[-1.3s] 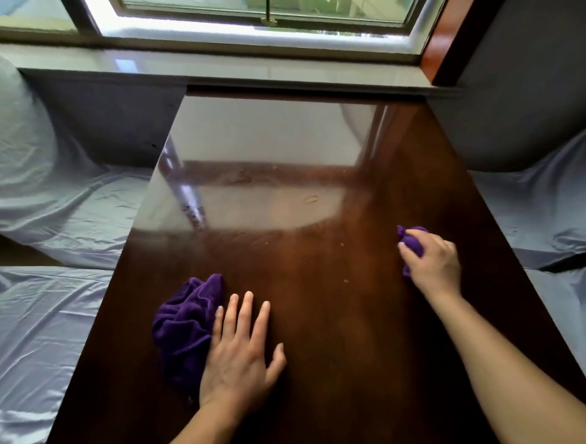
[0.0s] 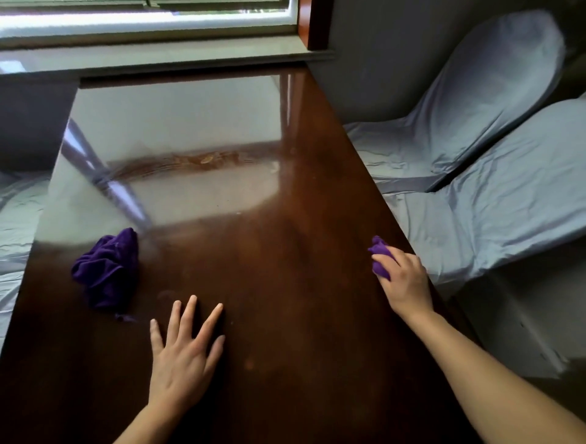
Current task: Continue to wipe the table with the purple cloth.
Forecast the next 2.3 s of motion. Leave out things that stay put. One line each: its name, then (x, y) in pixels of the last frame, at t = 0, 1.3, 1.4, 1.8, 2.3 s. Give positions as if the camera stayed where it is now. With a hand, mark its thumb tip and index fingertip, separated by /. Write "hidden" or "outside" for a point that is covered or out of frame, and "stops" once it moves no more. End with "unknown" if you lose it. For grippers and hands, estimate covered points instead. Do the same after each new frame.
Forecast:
small purple cloth: (381, 257) (49, 335) (50, 295) (77, 273) (79, 265)
large crumpled dark purple cloth: (108, 269) (108, 269) (108, 262) (140, 252) (153, 251)
left hand: (221, 338)/(216, 307) (36, 366)/(37, 339) (35, 364)/(35, 339) (55, 327)/(38, 303) (68, 316)/(60, 292)
right hand: (379, 273)/(377, 256) (57, 359)/(41, 330) (49, 315)/(45, 284) (80, 298)/(75, 262) (73, 289)/(73, 253)

